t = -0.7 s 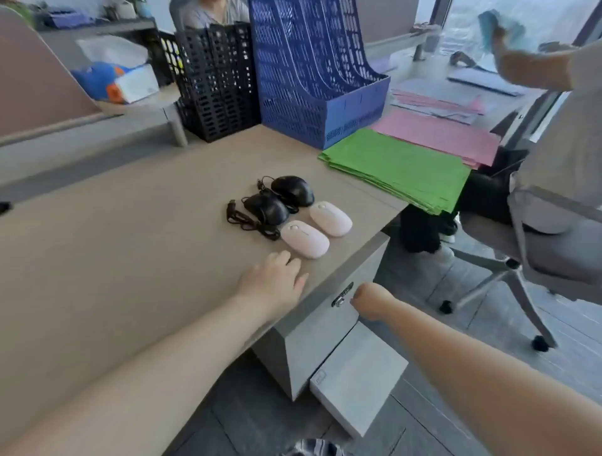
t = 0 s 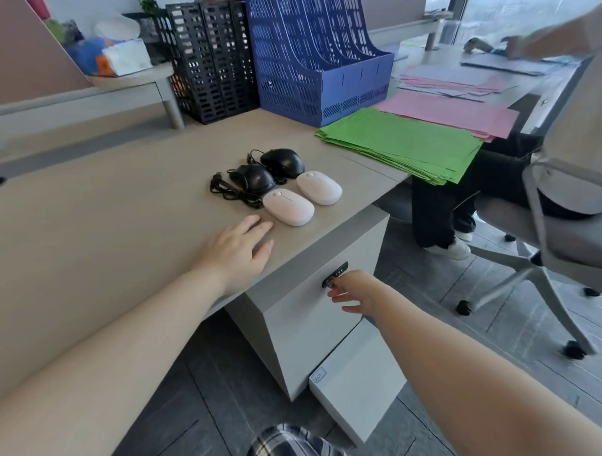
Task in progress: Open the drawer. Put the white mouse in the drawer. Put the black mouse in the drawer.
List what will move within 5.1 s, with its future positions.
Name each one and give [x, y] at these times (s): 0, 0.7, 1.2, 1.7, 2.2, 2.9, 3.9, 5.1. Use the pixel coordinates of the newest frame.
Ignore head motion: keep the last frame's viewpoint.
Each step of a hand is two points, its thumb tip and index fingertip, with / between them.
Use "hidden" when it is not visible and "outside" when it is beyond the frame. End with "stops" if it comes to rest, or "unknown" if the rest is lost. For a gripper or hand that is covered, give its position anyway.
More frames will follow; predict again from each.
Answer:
desk cabinet drawer: [325, 287] [340, 315] [379, 341] stops
white mouse: [288, 207] [288, 207] [288, 207] [288, 207] [299, 206] [369, 289] [340, 314] [331, 309]
white mouse: [319, 187] [319, 187] [319, 187] [319, 187] [321, 187] [394, 274] [351, 294] [351, 293]
left hand: [271, 239]/[271, 219] [277, 247]/[267, 227] [283, 246]/[265, 254] [312, 223]/[271, 175] [323, 216]/[279, 174] [390, 304]/[358, 250] [357, 331]/[330, 283] [290, 216]/[275, 187]
right hand: [337, 282]/[332, 289] [358, 276]/[364, 290] [421, 295]/[413, 295] [343, 187]/[350, 188] [312, 192]/[327, 174] [398, 290]/[394, 250] [346, 299]/[351, 276] [305, 203]/[307, 174]

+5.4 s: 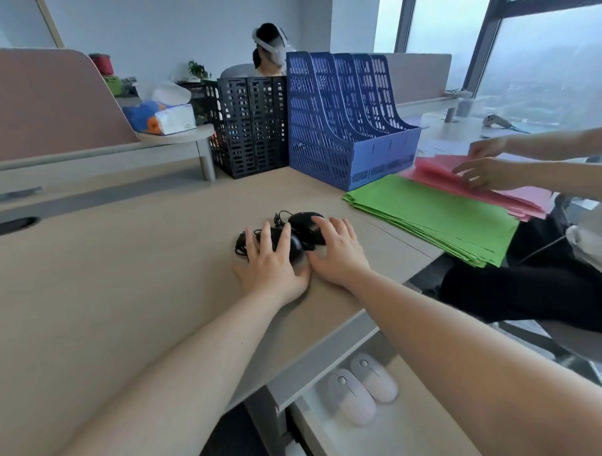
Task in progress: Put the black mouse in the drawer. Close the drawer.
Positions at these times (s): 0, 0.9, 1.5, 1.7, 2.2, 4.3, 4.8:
desk cabinet drawer: [400, 423] [400, 423] [400, 423] [400, 423] [400, 423] outside [374, 405]
black wired mouse: [280, 244] [288, 259] [398, 377] [413, 420] outside outside outside
black wired mouse: [309, 228] [316, 251] [432, 348] [441, 389] [425, 421] [423, 440] [423, 440]
left hand: [309, 262]/[287, 225] [284, 274]/[290, 256] [414, 408]/[423, 361] [429, 445]/[437, 404] outside/[417, 442] [379, 345]/[373, 331] [331, 294]/[312, 268]
right hand: [309, 249]/[315, 215] [323, 263]/[316, 240] [437, 377]/[425, 337] [449, 417]/[435, 381] [439, 440]/[421, 399] [491, 417]/[505, 394] [420, 356]/[433, 328]

